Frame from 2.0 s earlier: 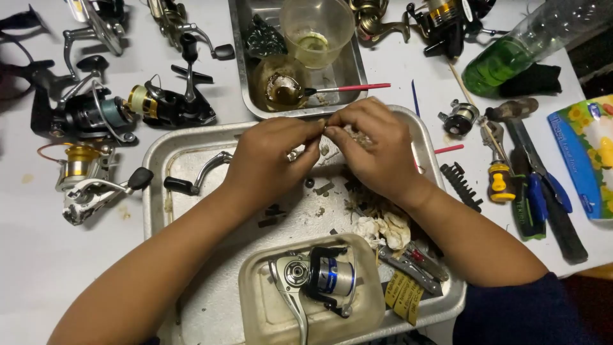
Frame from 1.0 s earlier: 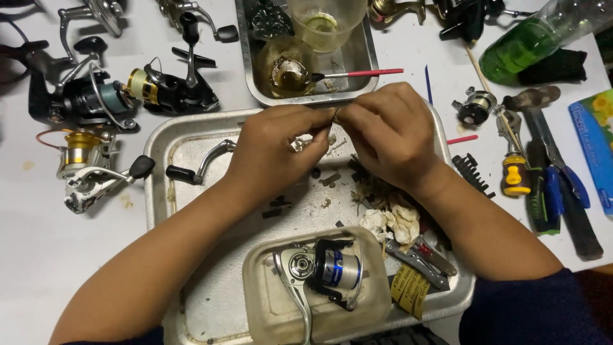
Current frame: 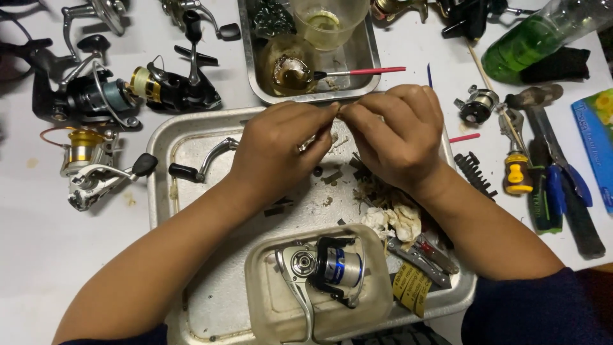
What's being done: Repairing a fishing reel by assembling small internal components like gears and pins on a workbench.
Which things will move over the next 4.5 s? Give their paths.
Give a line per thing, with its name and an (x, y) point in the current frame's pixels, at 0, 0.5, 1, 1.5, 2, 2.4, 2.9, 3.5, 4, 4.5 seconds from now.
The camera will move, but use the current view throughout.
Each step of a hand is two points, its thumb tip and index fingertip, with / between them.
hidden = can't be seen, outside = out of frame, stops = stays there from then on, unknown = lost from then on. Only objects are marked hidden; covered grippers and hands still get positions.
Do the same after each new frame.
right hand: (345, 105)/(345, 109) (340, 108)/(343, 110) (333, 110)/(335, 109) (330, 111)/(335, 107) (333, 111)/(336, 106) (332, 111)/(333, 111) (334, 110)/(335, 110) (335, 109)/(337, 109) (338, 103)/(336, 109) (333, 105)/(334, 105)

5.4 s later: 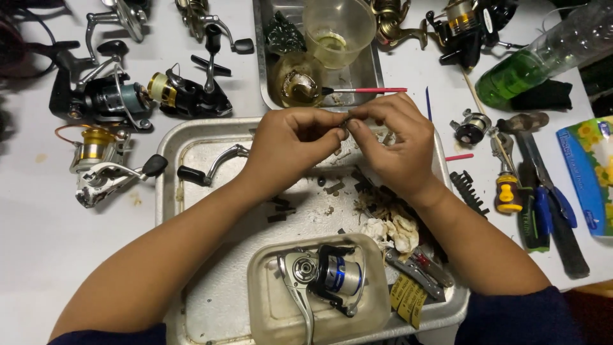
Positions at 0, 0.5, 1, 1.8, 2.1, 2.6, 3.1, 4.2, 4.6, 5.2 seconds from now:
small metal ring bushing: (347, 120) (353, 118) (348, 117) (356, 111) (353, 111) (344, 112) (345, 120) stops
small dark sandpaper strip: (343, 125) (347, 118) (343, 119) (336, 108) (332, 106) (340, 117) (342, 125) hidden hidden hidden
left hand: (339, 136)/(347, 118) (339, 133)/(344, 116) (339, 136)/(346, 115) (329, 127)/(335, 105) (326, 125)/(332, 102) (331, 132)/(339, 113) (338, 141)/(347, 122) (337, 135)/(349, 122) stops
right hand: (350, 117)/(351, 114) (355, 121)/(356, 116) (351, 121)/(347, 109) (359, 118)/(353, 101) (355, 118)/(354, 99) (349, 121)/(350, 108) (345, 124)/(349, 111) (348, 116)/(345, 114) (350, 118)/(349, 116) (345, 124)/(345, 121)

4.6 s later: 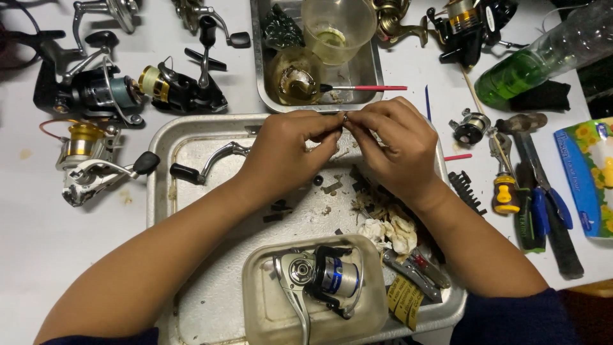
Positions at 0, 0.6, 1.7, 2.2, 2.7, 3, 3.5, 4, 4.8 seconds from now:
left hand: (336, 135)/(347, 122) (333, 133)/(349, 121) (339, 131)/(349, 114) (342, 135)/(351, 125) (340, 134)/(351, 123) (342, 137)/(354, 122) (345, 137)/(356, 122) (343, 134)/(353, 122) (334, 120)/(339, 123)

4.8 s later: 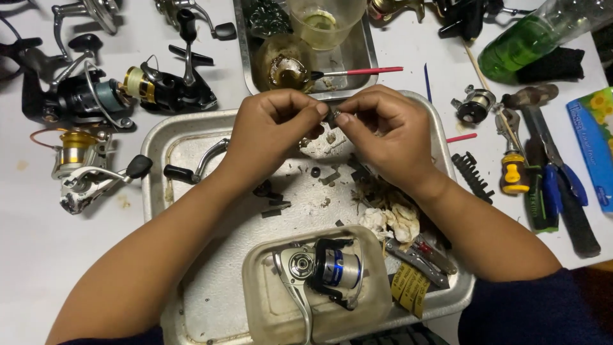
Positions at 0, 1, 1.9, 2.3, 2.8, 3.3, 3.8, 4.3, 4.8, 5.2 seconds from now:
small metal ring bushing: (335, 113) (337, 110) (338, 108) (338, 109) (337, 113) (338, 114) (338, 114) (387, 94) (347, 101) (334, 133)
left hand: (322, 109)/(327, 112) (333, 118)/(335, 112) (334, 118)/(335, 114) (332, 119)/(336, 117) (333, 120)/(336, 116) (332, 120)/(334, 117) (332, 121)/(335, 118) (300, 97)/(292, 101) (286, 156)/(287, 157) (315, 153)/(274, 150)
right hand: (336, 115)/(339, 110) (345, 107)/(339, 108) (340, 107)/(337, 106) (341, 105)/(339, 106) (340, 110)/(339, 110) (340, 111)/(338, 110) (339, 112)/(337, 116) (389, 94)/(385, 108) (346, 106)/(340, 98) (339, 134)/(333, 129)

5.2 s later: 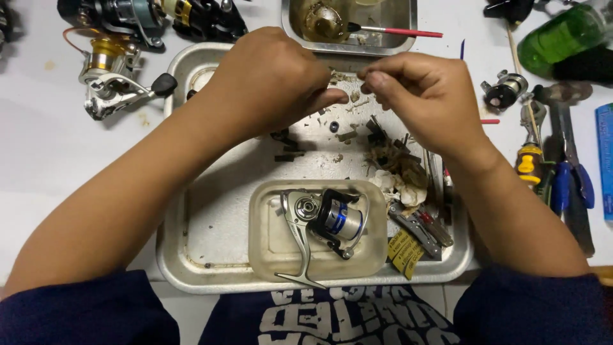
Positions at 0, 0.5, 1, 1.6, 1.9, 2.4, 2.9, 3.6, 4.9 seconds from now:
small metal ring bushing: (364, 76) (360, 86) (329, 64) (314, 35) (312, 32) (317, 34) (363, 6) (363, 44) (362, 47)
small dark sandpaper strip: hidden hidden (306, 93) (319, 94) (325, 95) (342, 57) (389, 21) (367, 43) hidden
left hand: (339, 98)/(300, 87) (339, 83)/(355, 39) (327, 67)/(326, 56) (315, 42)/(316, 32) (312, 40)/(314, 28) (316, 44)/(316, 30) (361, 16)/(358, 2) (357, 51)/(355, 11) (362, 58)/outside
right hand: (369, 77)/(364, 73) (354, 94)/(366, 87) (337, 67)/(329, 74) (312, 105)/(316, 97) (335, 92)/(335, 95) (353, 64)/(345, 54) (387, 35)/(390, 6) (364, 47)/(370, 36) (370, 52)/(362, 42)

